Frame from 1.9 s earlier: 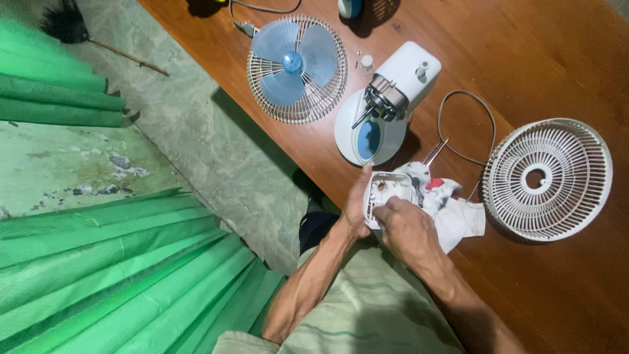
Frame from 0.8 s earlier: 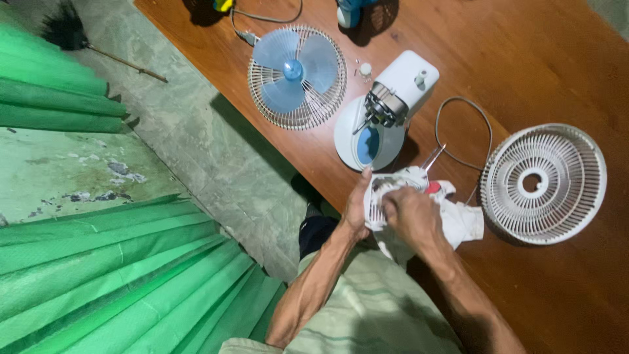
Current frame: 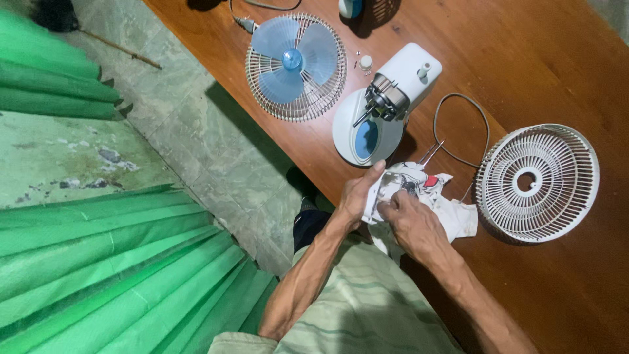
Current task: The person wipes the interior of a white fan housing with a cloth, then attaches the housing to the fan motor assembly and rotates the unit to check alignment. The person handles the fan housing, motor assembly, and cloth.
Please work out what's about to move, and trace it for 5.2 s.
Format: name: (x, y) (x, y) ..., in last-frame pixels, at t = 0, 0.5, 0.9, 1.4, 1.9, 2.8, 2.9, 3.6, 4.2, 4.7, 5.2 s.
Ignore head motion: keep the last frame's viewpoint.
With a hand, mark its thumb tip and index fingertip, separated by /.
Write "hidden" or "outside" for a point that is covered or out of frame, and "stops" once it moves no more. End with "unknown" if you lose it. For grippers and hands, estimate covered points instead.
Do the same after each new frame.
white plastic fan motor housing: (381, 198) (384, 198) (386, 199) (385, 200) (392, 198) (394, 199) (394, 199) (387, 206) (379, 198) (385, 203) (384, 199)
left hand: (380, 163)/(391, 182) (385, 164)/(396, 181) (392, 169)/(398, 185) (390, 167)/(400, 188) (401, 170)/(410, 182) (402, 177)/(403, 196) (402, 177)/(404, 194) (388, 175)/(395, 195) (377, 169)/(392, 183) (385, 176)/(396, 182) (394, 174)/(396, 192)
right hand: (393, 218)/(383, 208) (391, 216)/(391, 207) (400, 230)/(389, 211) (395, 243)/(395, 239) (393, 228)/(388, 214) (392, 233)/(386, 223) (391, 238)/(384, 224) (395, 239)/(386, 224) (383, 225)/(384, 211) (379, 228)/(373, 215) (388, 232)/(376, 220)

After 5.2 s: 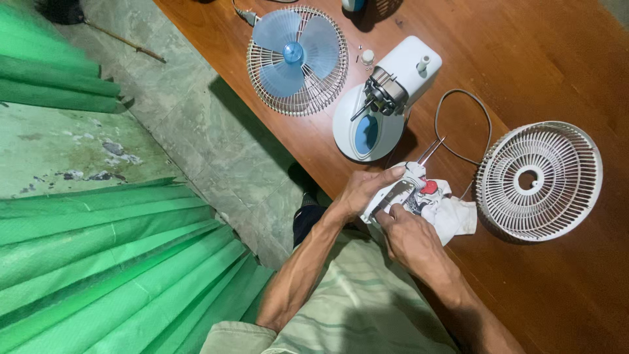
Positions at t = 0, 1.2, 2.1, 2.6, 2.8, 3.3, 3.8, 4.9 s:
white plastic fan motor housing: (388, 197) (371, 190) (376, 182) (379, 179) (377, 182) (383, 177) (364, 190) (369, 178)
white printed cloth: (437, 208) (449, 211) (450, 212) (447, 215) (448, 216) (444, 214) (411, 220) (431, 215)
left hand: (399, 171)/(400, 189) (330, 175)/(391, 164) (330, 164)/(394, 162) (337, 167)/(388, 160) (340, 167)/(389, 159) (354, 162)/(391, 162) (354, 155)/(379, 170) (333, 157)/(376, 163)
right hand: (391, 230)/(379, 218) (383, 234)/(381, 215) (369, 211)/(364, 195) (370, 210)/(364, 202) (373, 215)/(361, 199) (374, 206)/(364, 208) (435, 193)/(416, 186) (398, 195)/(387, 202)

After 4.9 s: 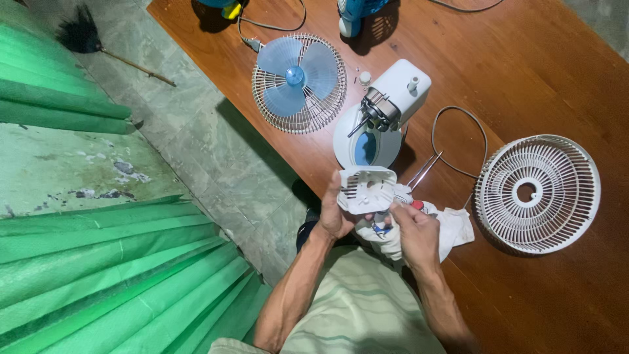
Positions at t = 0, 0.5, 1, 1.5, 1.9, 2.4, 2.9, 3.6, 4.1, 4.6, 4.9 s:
white plastic fan motor housing: (367, 190) (370, 198) (373, 202) (381, 207) (370, 205) (373, 201) (358, 196) (362, 196) (373, 201) (364, 207) (353, 197)
white printed cloth: (429, 226) (441, 226) (440, 226) (440, 225) (440, 226) (439, 230) (437, 227) (436, 229) (415, 234) (438, 229) (424, 224)
left hand: (331, 170)/(373, 175) (342, 176)/(379, 177) (339, 188)/(376, 184) (350, 191)/(389, 186) (332, 183)/(380, 183) (338, 184)/(383, 186) (318, 178)/(379, 179) (327, 182)/(375, 178) (337, 173)/(380, 179) (317, 197)/(369, 174) (304, 185)/(362, 173)
right hand: (395, 206)/(386, 213) (381, 204)/(384, 186) (379, 234)/(375, 209) (382, 250)/(372, 221) (381, 242)/(368, 223) (365, 234)/(358, 207) (374, 231)/(365, 221) (367, 242)/(355, 233) (401, 198)/(400, 194) (392, 206)/(382, 216) (405, 214)/(398, 205)

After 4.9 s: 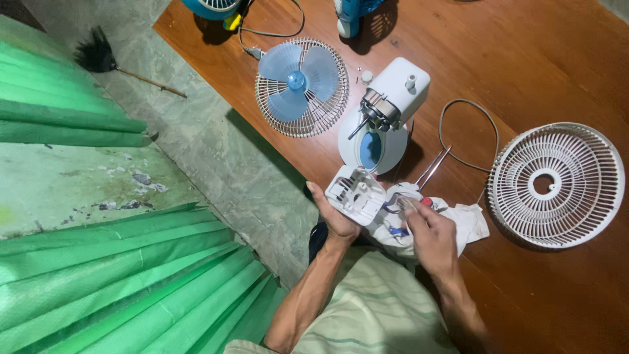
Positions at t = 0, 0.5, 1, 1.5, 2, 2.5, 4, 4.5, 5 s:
white plastic fan motor housing: (356, 195) (368, 200) (358, 198) (366, 199) (371, 204) (360, 195) (368, 190) (377, 199) (377, 199)
white printed cloth: (429, 218) (439, 215) (429, 215) (438, 215) (436, 218) (440, 216) (413, 216) (435, 214) (415, 225)
left hand: (306, 185)/(363, 170) (321, 178)/(377, 179) (312, 179)/(372, 176) (321, 178)/(382, 178) (328, 180)/(380, 180) (312, 174)/(377, 171) (335, 155)/(376, 159) (349, 158)/(386, 170) (353, 155)/(390, 176)
right hand: (408, 209)/(401, 200) (387, 237)/(373, 217) (409, 234)/(402, 214) (374, 221)/(375, 211) (378, 235)/(376, 224) (367, 226)/(364, 212) (396, 215)/(394, 197) (381, 229)/(380, 219) (417, 191)/(415, 186)

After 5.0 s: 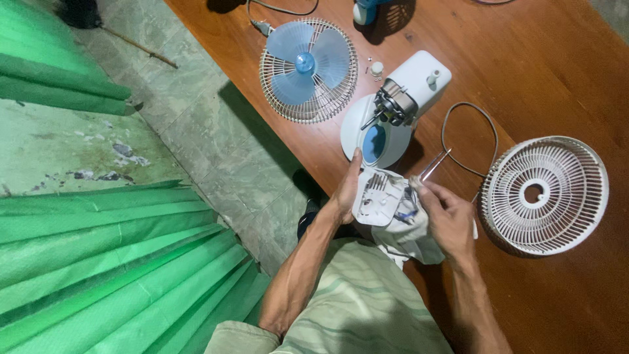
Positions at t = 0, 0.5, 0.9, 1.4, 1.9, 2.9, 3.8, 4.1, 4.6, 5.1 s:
white printed cloth: (415, 226) (409, 229) (436, 220) (417, 222) (436, 218) (437, 223) (438, 220) (425, 228) (450, 221) (459, 224)
left hand: (358, 150)/(393, 174) (373, 167)/(395, 178) (385, 173)/(397, 194) (362, 169)/(387, 179) (375, 173)/(391, 192) (376, 166)/(399, 183) (373, 166)/(403, 180) (367, 164)/(400, 181) (364, 165)/(403, 183) (365, 166)/(396, 180)
right hand: (422, 192)/(418, 187) (417, 197)/(421, 183) (382, 233)/(376, 212) (403, 219)/(401, 208) (378, 233)/(370, 217) (397, 204)/(395, 193) (391, 219)/(383, 209) (413, 205)/(410, 195) (403, 210)/(401, 200) (400, 207)/(401, 191)

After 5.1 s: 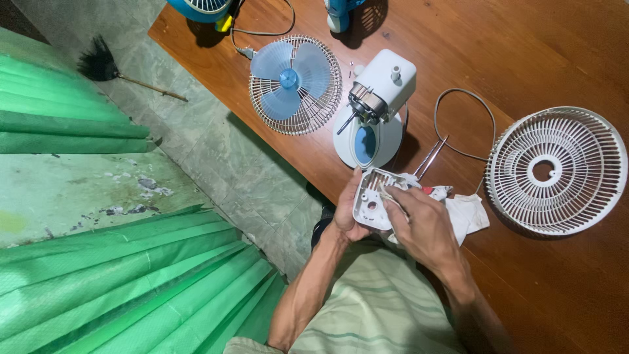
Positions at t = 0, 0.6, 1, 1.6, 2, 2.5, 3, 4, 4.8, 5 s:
white plastic fan motor housing: (378, 200) (369, 194) (361, 195) (376, 200) (355, 191) (344, 189) (344, 193) (347, 193) (360, 215) (360, 213)
white printed cloth: (450, 213) (411, 222) (419, 211) (440, 215) (412, 218) (412, 226) (416, 229) (410, 226) (404, 226) (404, 218)
left hand: (356, 168)/(388, 177) (343, 168)/(381, 169) (324, 182)/(373, 172) (347, 190)/(381, 179) (324, 174)/(363, 166) (305, 174)/(359, 166) (306, 177)/(366, 168) (307, 179)/(359, 170) (356, 249)/(361, 182) (359, 248)/(353, 182)
right hand: (389, 205)/(389, 188) (417, 196)/(417, 186) (410, 219)/(409, 206) (370, 231)/(367, 221) (403, 224)/(394, 220) (442, 206)/(448, 187) (438, 209)/(442, 191) (424, 209)/(426, 193) (410, 211)/(408, 195) (417, 204)/(416, 188)

